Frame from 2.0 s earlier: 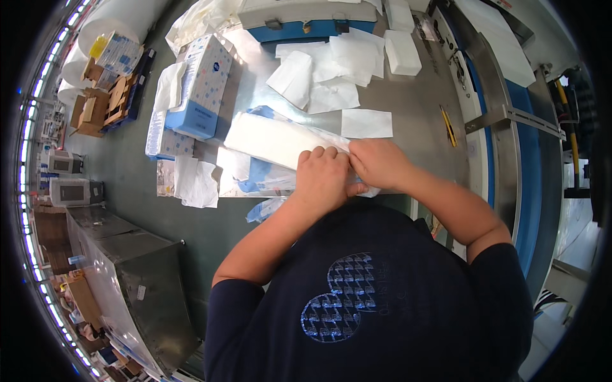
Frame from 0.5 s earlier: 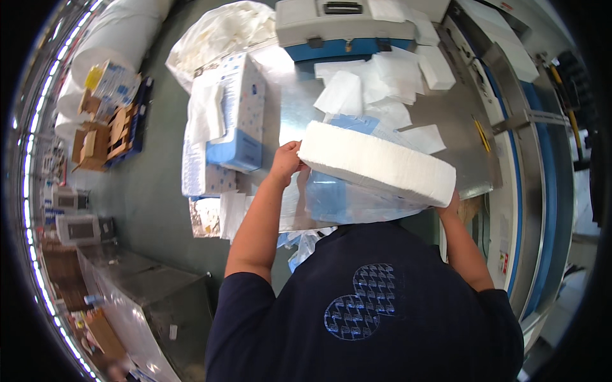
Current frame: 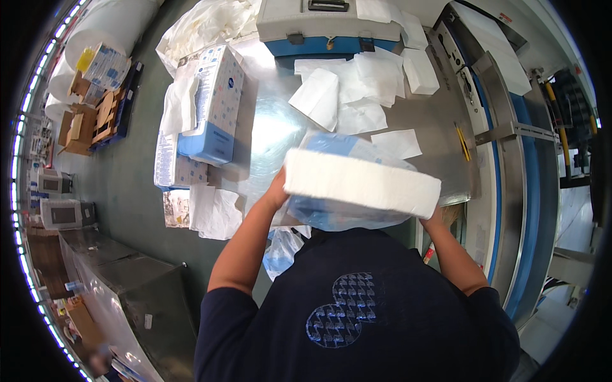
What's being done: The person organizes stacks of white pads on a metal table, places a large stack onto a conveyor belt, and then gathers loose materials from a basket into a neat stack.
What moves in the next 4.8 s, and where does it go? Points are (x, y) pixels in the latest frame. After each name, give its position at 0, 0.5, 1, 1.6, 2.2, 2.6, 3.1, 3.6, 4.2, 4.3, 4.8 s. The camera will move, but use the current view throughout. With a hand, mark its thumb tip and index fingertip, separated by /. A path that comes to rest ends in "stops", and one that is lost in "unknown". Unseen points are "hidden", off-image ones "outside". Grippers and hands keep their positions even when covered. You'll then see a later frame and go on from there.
long stack of white folded tissues: (362, 183) (278, 291) (315, 180) (301, 160) (296, 164) (300, 163) (296, 165) (298, 165) (291, 164) stops
blue and white plastic tissue wrapper: (339, 209) (262, 256) (290, 230) stops
small stack of white folded tissues: (421, 71) (421, 71) (421, 71) (421, 71) (421, 71) (421, 71) (421, 71) (411, 76) (412, 159) (398, 174) (370, 160)
flat white tissue sheet: (397, 144) (397, 144) (397, 144) (397, 144) (397, 144) (399, 141) (347, 80) hidden hidden hidden hidden
white folded tissue sheet: hidden hidden hidden (373, 170) (382, 185) (398, 186) (349, 81) (354, 78) stops
left hand: (297, 172)/(298, 162) (204, 319)/(205, 301) (248, 166)/(246, 182) (247, 163)/(228, 145) (356, 204)/(354, 175) (351, 208)/(356, 172) (346, 209)/(350, 176) (346, 206)/(350, 174) (355, 202)/(356, 170) (356, 203)/(358, 170) (359, 203)/(362, 167)
right hand: (411, 202)/(414, 190) (325, 258)/(314, 233) (377, 179)/(381, 178) (375, 164)/(372, 164) (401, 187)/(402, 184) (408, 161)/(406, 155) (352, 79)/(353, 68) (411, 79)/(420, 80) (421, 166)/(421, 148) (403, 181)/(411, 161) (362, 175)/(388, 147)

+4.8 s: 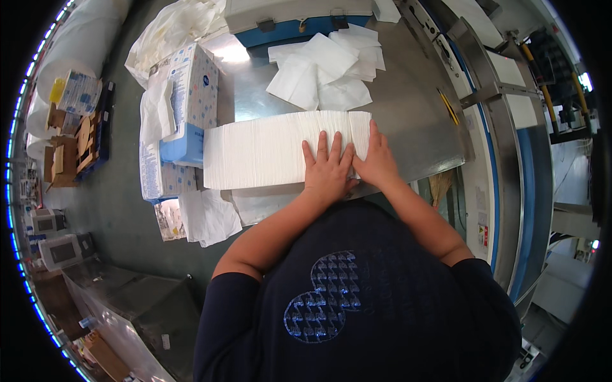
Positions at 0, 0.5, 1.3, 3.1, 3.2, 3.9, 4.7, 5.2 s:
long stack of white folded tissues: (279, 150) (282, 151) (291, 149) (343, 159) (342, 158) (339, 153) (335, 152) (367, 137)
small stack of white folded tissues: (360, 137) (358, 132) (357, 137) (424, 140) (424, 139) (404, 139) (403, 140) (430, 140)
white creased tissue sheet: hidden (372, 148) (396, 90) (401, 68) stops
left hand: (354, 182)/(352, 145) (362, 186)/(369, 150) (362, 186)/(361, 157) (272, 189)/(256, 171) (272, 189)/(257, 172) (260, 160)/(256, 168) (260, 167)/(256, 158) (298, 146)/(288, 123)
right hand: (353, 153)/(375, 121) (369, 146)/(369, 145) (417, 98)/(423, 93) (404, 172)/(409, 150) (405, 172)/(409, 150) (401, 152)/(407, 136) (402, 167)/(413, 134) (415, 142)/(423, 128)

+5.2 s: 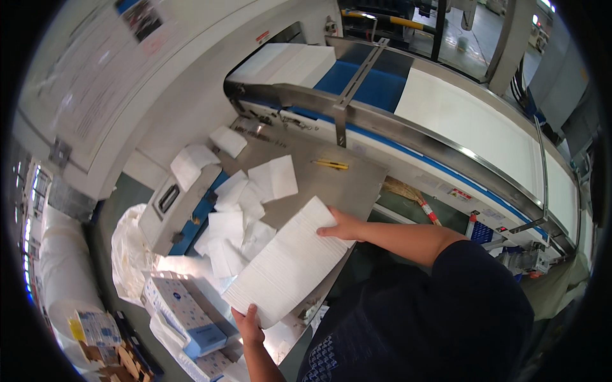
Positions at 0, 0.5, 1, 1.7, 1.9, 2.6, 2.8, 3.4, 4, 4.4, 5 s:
long stack of white folded tissues: (287, 262) (402, 65) (401, 109) (439, 126) (448, 137) hidden hidden hidden hidden hidden hidden
blue and white plastic tissue wrapper: (186, 315) (186, 315) (186, 315) (186, 315) (186, 315) (186, 315) (186, 315) (186, 315) (183, 318) (200, 302) (303, 288)
small stack of white folded tissues: (325, 219) (435, 33) (412, 84) hidden hidden hidden hidden hidden hidden hidden hidden
crumpled white tissues: (166, 336) (166, 336) (166, 336) (166, 336) (166, 336) (166, 336) (167, 335) (162, 284) hidden hidden hidden
left hand: (254, 306)/(238, 295) (382, 101)/(366, 96) (394, 115)/(400, 122) (397, 169)/(398, 175) (384, 191)/(387, 194) (253, 307)/(255, 306) (192, 336)/(184, 340) (158, 294)/(156, 296) (189, 314)/(166, 310) (208, 324)/(178, 308) (295, 330)/(279, 324)
right hand: (317, 231)/(320, 208) (428, 42)/(426, 34) (403, 86)/(402, 86) (434, 129)/(436, 109) (445, 133)/(447, 112) (408, 99)/(409, 92) (331, 191)/(319, 181) (309, 275)/(298, 269) (318, 290)/(310, 284) (298, 267)/(289, 258) (306, 275)/(295, 267)

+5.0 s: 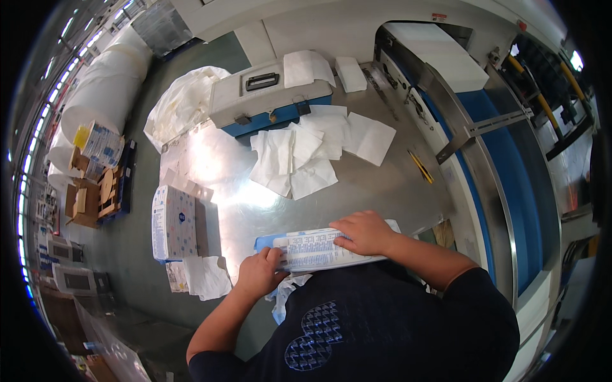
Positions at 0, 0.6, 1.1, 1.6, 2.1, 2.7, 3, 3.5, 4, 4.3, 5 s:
long stack of white folded tissues: hidden hidden hidden (291, 231) (280, 227) (284, 223) (285, 225) (294, 231) (297, 224) (308, 221) (305, 221)
blue and white plastic tissue wrapper: (323, 247) (328, 248) (332, 246) (312, 263) (297, 201) (287, 249) (284, 256) (290, 262) (308, 250) (317, 246) (317, 239)
left hand: (285, 275)/(279, 260) (291, 269)/(286, 264) (292, 271)/(278, 269) (291, 292)/(276, 297) (312, 253)/(293, 247) (351, 220)/(342, 218) (355, 235)/(345, 239) (355, 251)/(355, 245) (292, 271)/(295, 266) (270, 265)/(273, 261) (249, 222)/(250, 219)
right hand: (339, 241)/(336, 227) (282, 254)/(257, 249) (275, 239)/(273, 239) (270, 181)/(273, 180) (336, 204)/(336, 185) (339, 179)/(346, 181) (331, 181)/(333, 186) (353, 200)/(344, 207) (372, 215)/(365, 210) (384, 209)/(379, 208) (376, 209)/(372, 205)

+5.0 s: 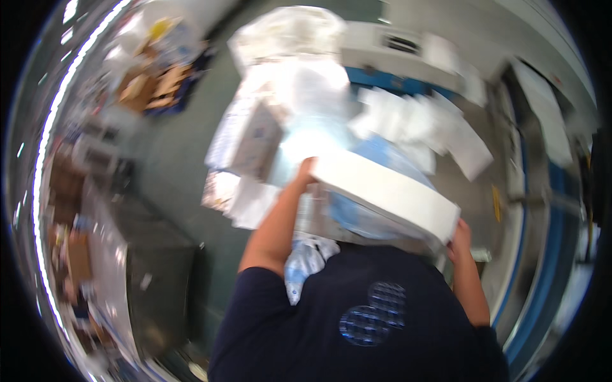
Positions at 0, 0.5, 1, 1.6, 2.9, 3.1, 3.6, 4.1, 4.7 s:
long stack of white folded tissues: (385, 194) (389, 216) (296, 264) (387, 214) (323, 172) stops
blue and white plastic tissue wrapper: (368, 216) (376, 228) (322, 266) stops
white folded tissue sheet: hidden hidden hidden hidden (371, 189) (366, 184) (376, 190) (400, 211) (445, 125)
left hand: (329, 168)/(329, 165) (337, 222)/(336, 208) (208, 276)/(205, 258) (325, 184)/(326, 185) (360, 190)/(364, 182) (363, 197)/(366, 187) (369, 214)/(372, 189) (365, 220)/(371, 185) (358, 228)/(359, 193)
right hand: (451, 219)/(448, 213) (441, 208)/(433, 204) (394, 215)/(379, 206) (463, 234)/(463, 225) (374, 183)/(374, 184) (365, 185)/(372, 183) (379, 188)/(381, 189) (419, 207)/(419, 196) (483, 101)/(485, 105)

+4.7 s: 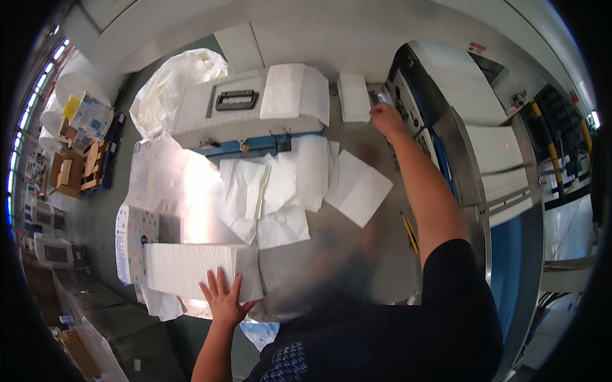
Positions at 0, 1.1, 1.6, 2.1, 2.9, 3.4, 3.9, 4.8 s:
long stack of white folded tissues: (201, 270) (198, 269) (199, 267) (196, 266) (200, 262) (210, 249) (238, 271) (267, 265)
small stack of white folded tissues: (353, 97) (355, 85) (438, 175) (284, 276) (259, 263) (265, 238) (322, 272) (357, 268)
left hand: (253, 304)/(239, 277) (248, 304)/(239, 278) (248, 297)/(240, 271) (252, 291)/(247, 269) (162, 276)/(151, 266) (157, 248)/(162, 253) (191, 287)/(177, 261) (199, 290)/(183, 258)
right hand: (368, 111)/(373, 113) (361, 84)/(355, 87) (437, 153)/(399, 118) (288, 275)/(299, 243) (250, 262)/(260, 254) (240, 241)/(263, 231) (295, 298)/(317, 267) (334, 285)/(350, 264)

